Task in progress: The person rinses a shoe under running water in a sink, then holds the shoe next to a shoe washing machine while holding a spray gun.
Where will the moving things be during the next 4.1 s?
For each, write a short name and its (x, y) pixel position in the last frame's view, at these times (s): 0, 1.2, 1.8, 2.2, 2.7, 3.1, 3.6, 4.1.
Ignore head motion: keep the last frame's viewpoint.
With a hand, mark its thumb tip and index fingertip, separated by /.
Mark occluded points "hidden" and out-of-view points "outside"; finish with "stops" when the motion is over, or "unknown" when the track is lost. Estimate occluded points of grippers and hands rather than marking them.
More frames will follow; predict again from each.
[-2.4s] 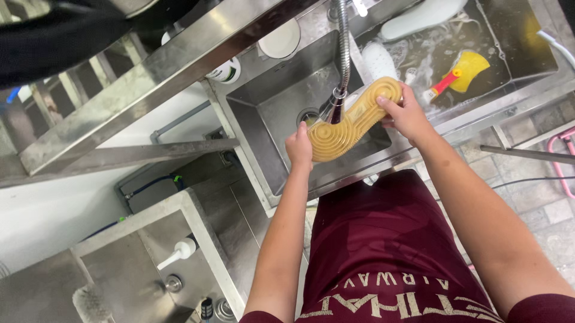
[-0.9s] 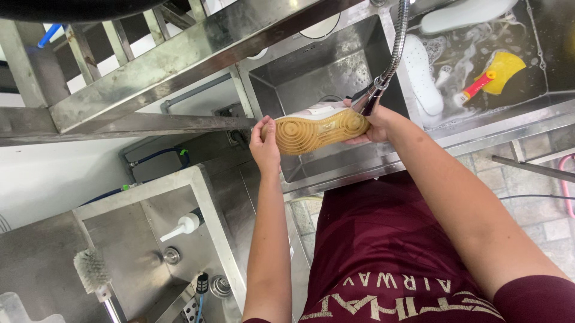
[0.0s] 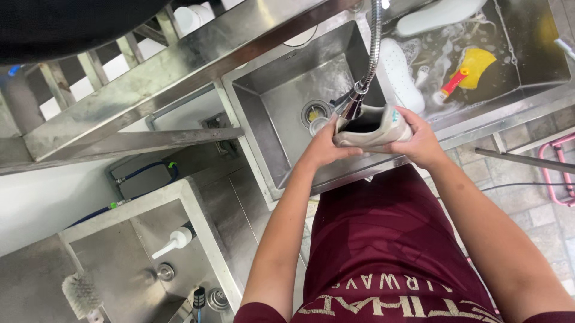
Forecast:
beige and white sneaker with gum sole: (373, 130) (340, 145) (344, 119) (349, 74) (338, 61) (346, 59) (357, 60) (379, 44)
left hand: (361, 153)/(350, 117) (328, 130)/(322, 127) (364, 121)/(339, 125) (334, 81)/(330, 94) (304, 89)/(315, 64) (322, 93)/(330, 66) (350, 84)/(368, 74) (321, 227)/(316, 223)
right hand: (386, 148)/(388, 111) (352, 135)/(360, 129) (485, 33)/(495, 14) unknown

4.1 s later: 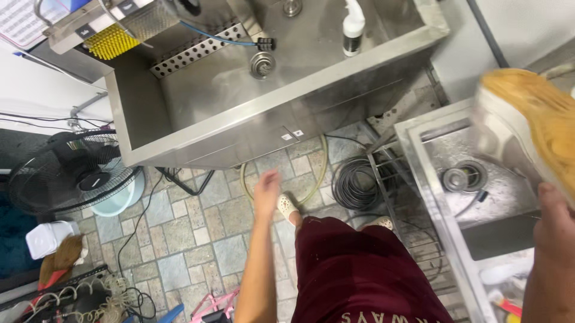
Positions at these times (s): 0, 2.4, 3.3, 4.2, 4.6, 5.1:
beige and white sneaker with gum sole: (528, 130) (136, 187) (112, 135) (87, 107) stops
blue spray gun with white tank: hidden hidden (212, 185) (169, 173) (165, 174) (165, 175)
left hand: (277, 181)/(276, 173) (152, 206)/(140, 189) (126, 153)/(114, 135) (104, 121)/(90, 108) stops

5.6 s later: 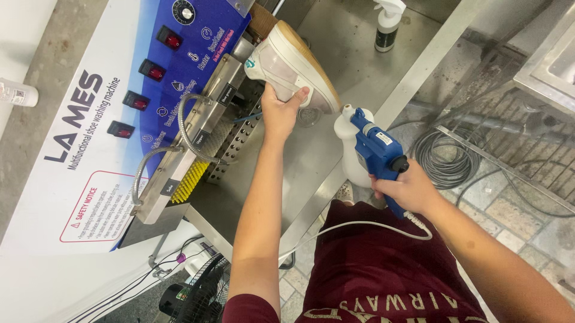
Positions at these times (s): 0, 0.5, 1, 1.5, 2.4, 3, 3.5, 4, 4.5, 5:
beige and white sneaker with gum sole: (292, 68) (290, 68) (291, 69) (290, 70) (291, 71) (290, 73) (291, 76) (290, 80) stops
blue spray gun with white tank: (374, 150) (373, 151) (368, 153) (367, 155) (369, 156) (372, 157) (375, 158) (380, 161) stops
left hand: (306, 89)/(291, 75) (302, 87)/(285, 69) (302, 87)/(285, 71) (303, 88)/(285, 72) (301, 88)/(283, 71) (297, 85)/(277, 69) (292, 83)/(272, 69) stops
right hand: (375, 185)/(373, 178) (374, 185)/(373, 179) (372, 187)/(371, 181) (372, 188)/(370, 181) (373, 189)/(370, 183) (374, 191)/(372, 185) (376, 193)/(374, 186) (379, 195)/(378, 188) stops

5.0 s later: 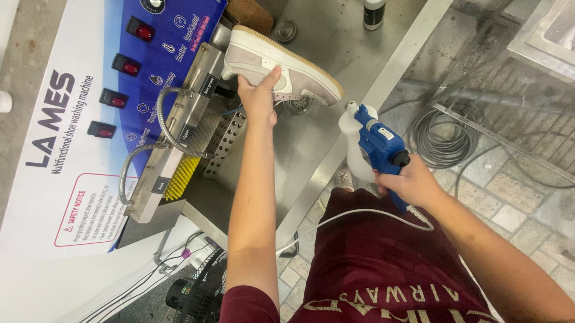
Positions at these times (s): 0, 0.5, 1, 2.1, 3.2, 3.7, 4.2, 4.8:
beige and white sneaker with gum sole: (280, 67) (281, 68) (311, 103) (329, 119) (291, 86) stops
blue spray gun with white tank: (377, 145) (378, 145) (408, 146) (409, 108) (392, 161) (390, 161) stops
left hand: (277, 69)/(258, 59) (277, 69)/(258, 60) (290, 97)/(288, 96) (351, 134)/(346, 124) (310, 92)/(308, 87) stops
right hand: (378, 179)/(376, 173) (380, 180)/(378, 173) (399, 181)/(396, 163) (395, 142)/(392, 126) (399, 199)/(396, 194) (396, 198)/(393, 193) stops

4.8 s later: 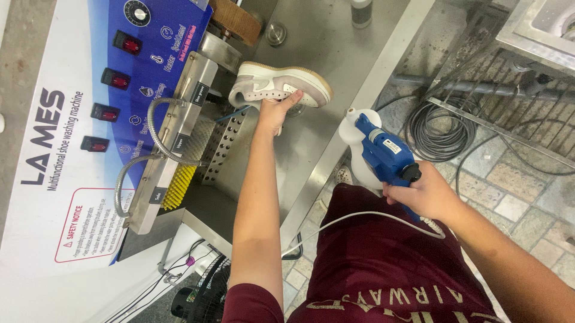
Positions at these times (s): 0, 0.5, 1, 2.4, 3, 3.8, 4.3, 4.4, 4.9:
beige and white sneaker with gum sole: (280, 85) (278, 85) (278, 85) (278, 86) (279, 87) (281, 87) (281, 88) (283, 90) (292, 98)
blue spray gun with white tank: (381, 154) (379, 152) (376, 151) (371, 148) (371, 144) (370, 139) (369, 142) stops
left hand: (300, 93)/(297, 86) (301, 96)/(298, 90) (301, 97)/(297, 89) (304, 100)/(300, 93) (306, 102)/(304, 96) (307, 102)/(303, 93) (306, 100)/(302, 93) (303, 97)/(300, 91) (296, 96)/(296, 90)
right hand: (389, 191)/(386, 186) (386, 188)/(388, 189) (385, 188)/(384, 187) (380, 184)/(378, 181) (379, 180)/(376, 177) stops

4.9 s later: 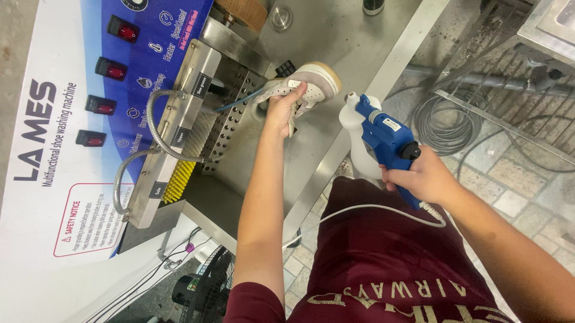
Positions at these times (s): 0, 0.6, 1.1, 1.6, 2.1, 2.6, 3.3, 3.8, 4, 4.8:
beige and white sneaker with gum sole: (298, 88) (299, 89) (303, 88) (309, 93) (310, 95) (311, 94) (313, 92) stops
left hand: (303, 86)/(302, 80) (303, 88)/(301, 80) (299, 81)/(302, 79) stops

